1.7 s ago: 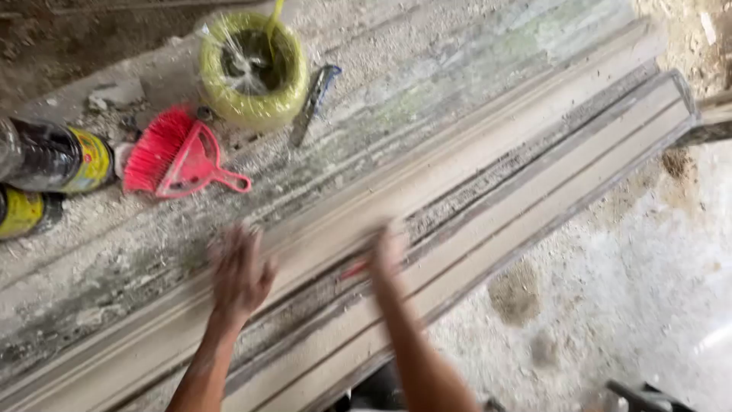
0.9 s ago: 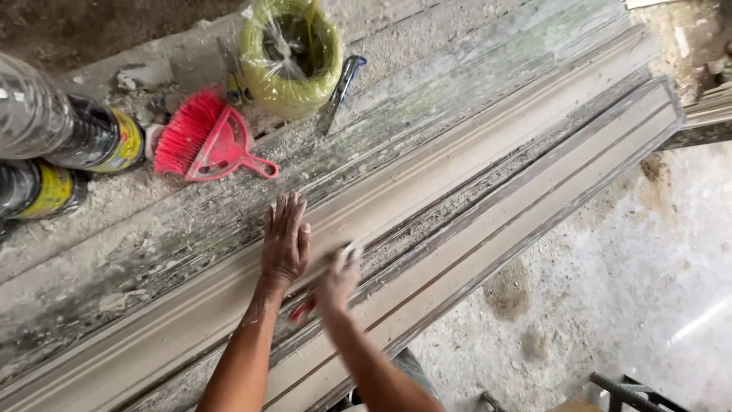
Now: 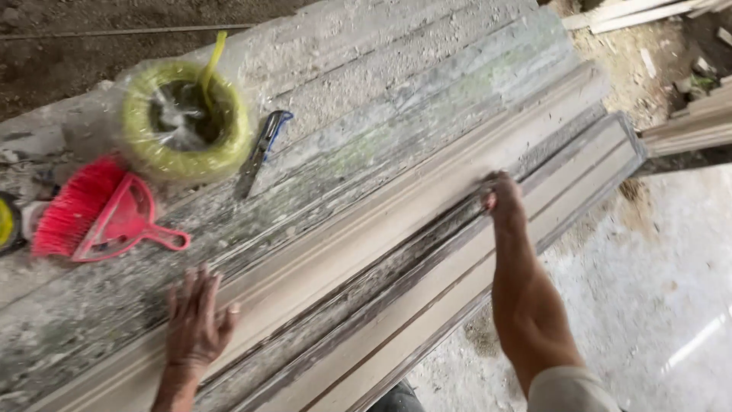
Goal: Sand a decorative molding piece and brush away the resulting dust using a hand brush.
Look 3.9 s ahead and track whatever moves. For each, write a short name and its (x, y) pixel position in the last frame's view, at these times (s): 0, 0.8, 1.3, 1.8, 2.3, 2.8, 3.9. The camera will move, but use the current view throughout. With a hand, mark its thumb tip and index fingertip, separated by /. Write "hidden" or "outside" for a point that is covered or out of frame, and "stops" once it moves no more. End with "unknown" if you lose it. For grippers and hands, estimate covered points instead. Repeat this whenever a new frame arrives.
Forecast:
metal scraper with red handle: (491, 192) (499, 180) (516, 167) (534, 164) (447, 238) (502, 188) (510, 171)
left hand: (232, 300)/(213, 268) (355, 238)/(344, 206) (356, 237)/(343, 206) (360, 236)/(347, 204) (353, 235)/(338, 206) stops
right hand: (499, 170)/(485, 175) (496, 169)/(483, 170) (514, 157)/(496, 160) (533, 150)/(526, 157) (463, 209)/(446, 220) (500, 180)/(487, 186) (507, 159)/(493, 164)

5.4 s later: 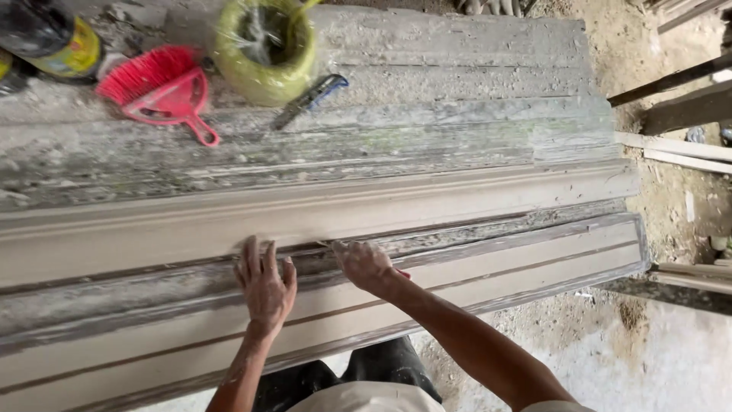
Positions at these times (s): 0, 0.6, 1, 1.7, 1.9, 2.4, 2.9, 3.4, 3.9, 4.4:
metal scraper with red handle: (357, 257) (556, 225) (522, 212) (195, 232) (111, 246) outside outside (196, 234) (404, 354) (457, 355)
left hand: (288, 258)/(271, 239) (402, 252)/(376, 236) (367, 290)/(340, 277) (143, 355)/(105, 346) (45, 393)/outside outside outside outside outside (439, 273)/(435, 258)
right hand: (357, 257)/(342, 237) (556, 234)/(543, 218) (513, 223)/(504, 214) (185, 250)/(195, 236) (92, 267)/(104, 250) outside outside (194, 238)/(191, 231) (393, 348)/(400, 351) (458, 349)/(456, 352)

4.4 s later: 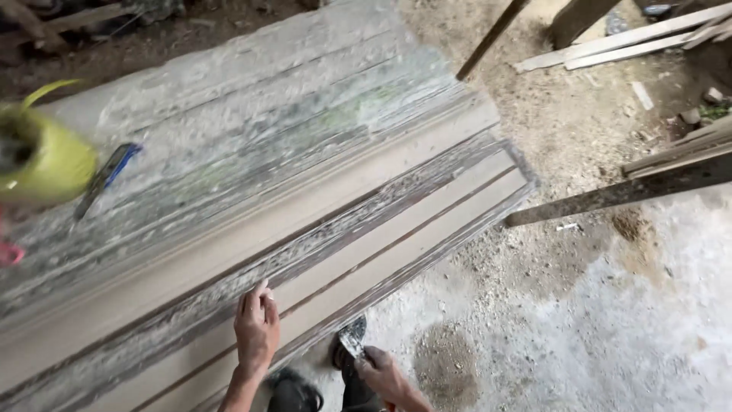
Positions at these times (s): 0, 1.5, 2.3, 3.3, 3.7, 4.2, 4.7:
metal scraper with red handle: (363, 359) (395, 138) (467, 102) (462, 100) (584, 57) (523, 134) (465, 84)
left hand: (269, 295)/(262, 281) (296, 168)/(280, 162) (298, 164)/(282, 159) (320, 143)/(293, 146) (320, 142)/(295, 140) (320, 155)/(289, 164) (316, 159)/(281, 186)
right hand: (360, 353)/(363, 357) (399, 138)/(383, 131) (460, 106)/(465, 100) (470, 99)/(465, 97) (559, 51)/(554, 52) (509, 125)/(497, 116) (459, 95)/(445, 98)

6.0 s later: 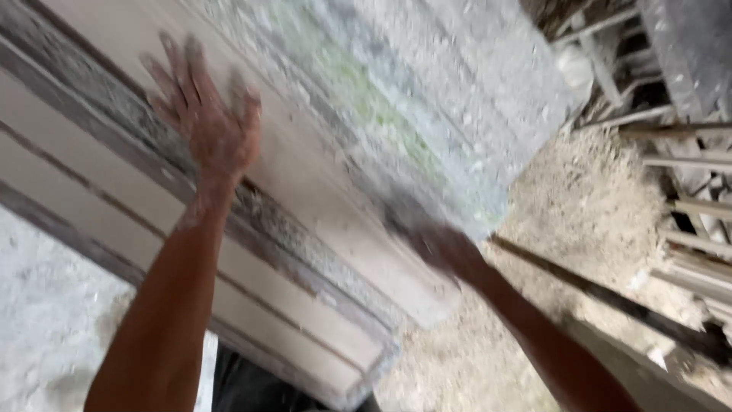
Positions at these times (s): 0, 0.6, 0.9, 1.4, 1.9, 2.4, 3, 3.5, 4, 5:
metal scraper with red handle: (416, 238) (443, 273) (419, 246) (417, 242) (383, 210) (368, 192) (437, 275) (475, 300) (479, 299) (480, 295)
left hand: (257, 100)/(199, 53) (258, 95)/(199, 56) (259, 97)/(201, 58) (260, 96)/(200, 53) (262, 96)/(206, 58) (264, 97)/(206, 53) (261, 97)/(209, 55) (260, 98)/(209, 56) (257, 107)/(216, 70) (251, 109)/(215, 68)
right hand: (414, 238)/(409, 227) (438, 270)/(432, 260) (416, 250)/(410, 235) (407, 242)/(397, 227) (377, 212)/(368, 200) (368, 201)/(362, 190) (430, 269)/(418, 252) (471, 299)/(466, 280) (477, 312)/(478, 293) (478, 295)/(467, 271)

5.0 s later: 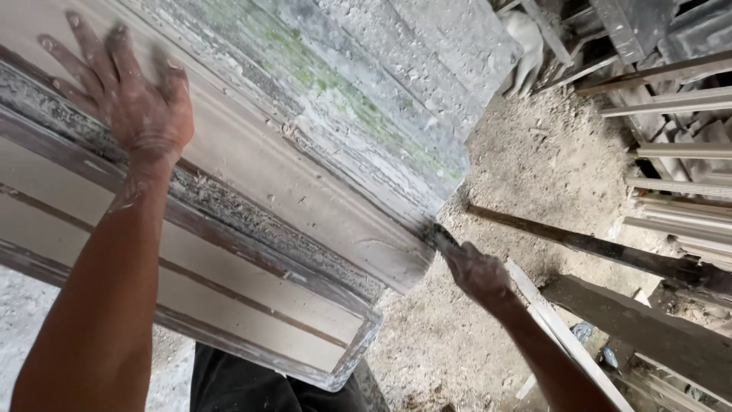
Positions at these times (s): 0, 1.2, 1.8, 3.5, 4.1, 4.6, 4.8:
metal scraper with red handle: (450, 246) (331, 152) (356, 167) (405, 411) (380, 241) (413, 242) (412, 206)
left hand: (167, 75)/(115, 31) (174, 57)/(126, 24) (186, 56)/(120, 10) (465, 249)/(439, 238) (186, 61)/(142, 25) (152, 36)/outside (158, 39)/outside
right hand: (448, 246)/(434, 224) (341, 162)/(334, 149) (349, 169)/(337, 148) (405, 408)/(413, 394) (380, 244)/(374, 220) (414, 247)/(413, 233) (413, 221)/(417, 209)

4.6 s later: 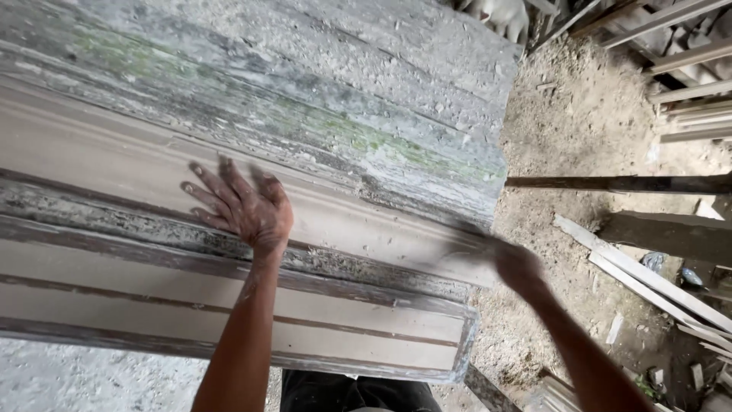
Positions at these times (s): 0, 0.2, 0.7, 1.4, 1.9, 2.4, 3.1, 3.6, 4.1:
metal scraper with red handle: (486, 248) (477, 219) (612, 315) (395, 204) (376, 201) (396, 205) (375, 192) (376, 200) (339, 182)
left hand: (269, 175)/(223, 158) (269, 174)/(226, 155) (270, 180)/(234, 161) (221, 167)/(165, 159) (225, 165)/(168, 161) (227, 169)/(169, 161) (230, 167)/(170, 161) (227, 167)/(172, 161) (223, 169)/(172, 161)
right hand: (489, 253)/(483, 241) (481, 232)/(481, 220) (594, 305)/(581, 286) (401, 212)/(386, 200) (380, 212)/(369, 198) (409, 225)/(398, 216) (384, 207)/(381, 200) (375, 209)/(375, 207) (352, 199)/(352, 204)

